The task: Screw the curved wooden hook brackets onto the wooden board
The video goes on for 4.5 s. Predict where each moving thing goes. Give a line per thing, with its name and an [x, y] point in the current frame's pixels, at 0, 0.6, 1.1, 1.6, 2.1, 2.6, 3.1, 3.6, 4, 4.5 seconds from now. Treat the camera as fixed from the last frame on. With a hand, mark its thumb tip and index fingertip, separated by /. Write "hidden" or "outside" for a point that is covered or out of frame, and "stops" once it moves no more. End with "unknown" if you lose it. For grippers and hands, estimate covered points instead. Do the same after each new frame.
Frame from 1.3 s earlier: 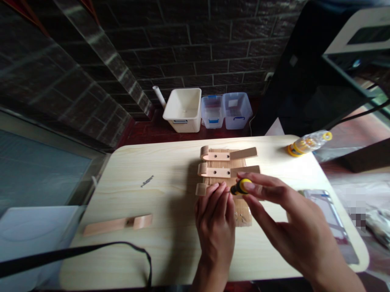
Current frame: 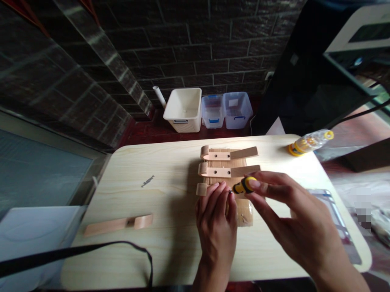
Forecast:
right hand: [254, 196]/[246, 190] [252, 197]/[245, 193] [251, 200]/[245, 193] [252, 196]/[246, 189] [251, 198]/[245, 192] [253, 194]/[255, 185] [254, 194]/[253, 187] [255, 195]/[251, 187] [253, 199]/[246, 191] [251, 200]/[240, 189]

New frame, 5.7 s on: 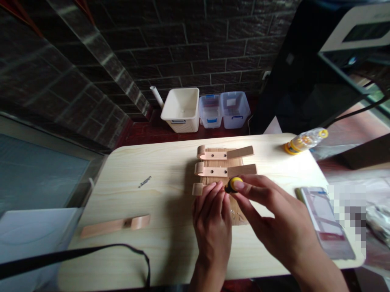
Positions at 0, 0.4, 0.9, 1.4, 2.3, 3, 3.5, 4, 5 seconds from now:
right hand: [240, 197]/[229, 188] [238, 202]/[230, 192] [237, 198]/[229, 191] [241, 200]/[232, 196] stops

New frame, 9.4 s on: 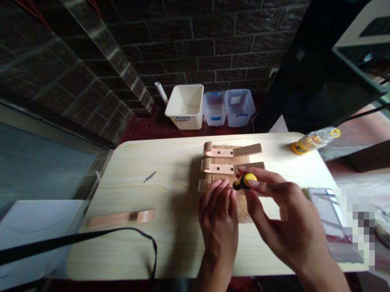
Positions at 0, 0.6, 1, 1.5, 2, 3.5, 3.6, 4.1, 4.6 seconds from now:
yellow and black screwdriver: [245, 182] [246, 183] [246, 182] [246, 182] [246, 181] [243, 185] [243, 184] [238, 186] [239, 187]
right hand: [245, 199]/[248, 192] [248, 200]/[248, 197] [245, 197]/[247, 195] [246, 197]/[247, 195] [247, 196]/[245, 191] [246, 195]/[244, 197] [245, 196]/[243, 197] [242, 201]/[234, 191] [242, 200]/[239, 195]

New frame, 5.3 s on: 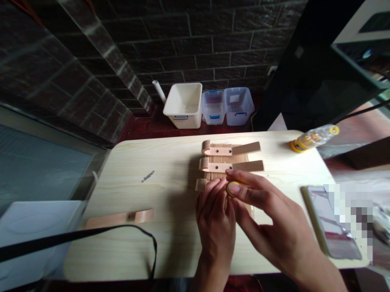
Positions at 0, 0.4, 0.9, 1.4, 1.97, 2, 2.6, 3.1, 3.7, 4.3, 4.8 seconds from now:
curved wooden hook bracket: [207, 184] [207, 185] [207, 185] [207, 185] [207, 184] [207, 184] [207, 185] [207, 185] [208, 184] [208, 185] [221, 187]
left hand: [226, 193]/[231, 185] [228, 193]/[231, 187] [229, 192]/[230, 185] [229, 193]/[230, 186] [229, 194]/[230, 186] [229, 194]/[230, 186] [229, 193]/[230, 184] [229, 194]/[230, 185] [230, 195]/[230, 185] [231, 197]/[229, 185] [223, 201]/[224, 197]
right hand: [236, 207]/[228, 194] [240, 200]/[232, 192] [243, 199]/[231, 182] [242, 200]/[236, 195] [242, 202]/[236, 198] [242, 202]/[235, 197] [240, 200]/[237, 197] [241, 201]/[236, 196] [242, 200]/[237, 194] [243, 200]/[238, 194] [245, 199]/[238, 187]

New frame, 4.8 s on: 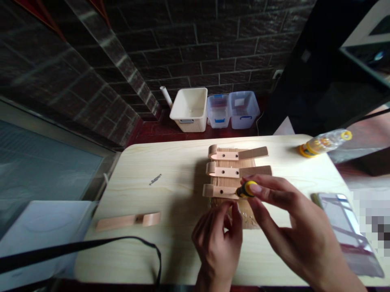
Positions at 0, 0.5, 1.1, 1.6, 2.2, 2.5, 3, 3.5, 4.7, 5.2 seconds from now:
curved wooden hook bracket: [229, 192] [228, 193] [224, 192] [215, 188] stops
left hand: [231, 207]/[232, 202] [234, 203]/[225, 196] [236, 200]/[235, 191] stops

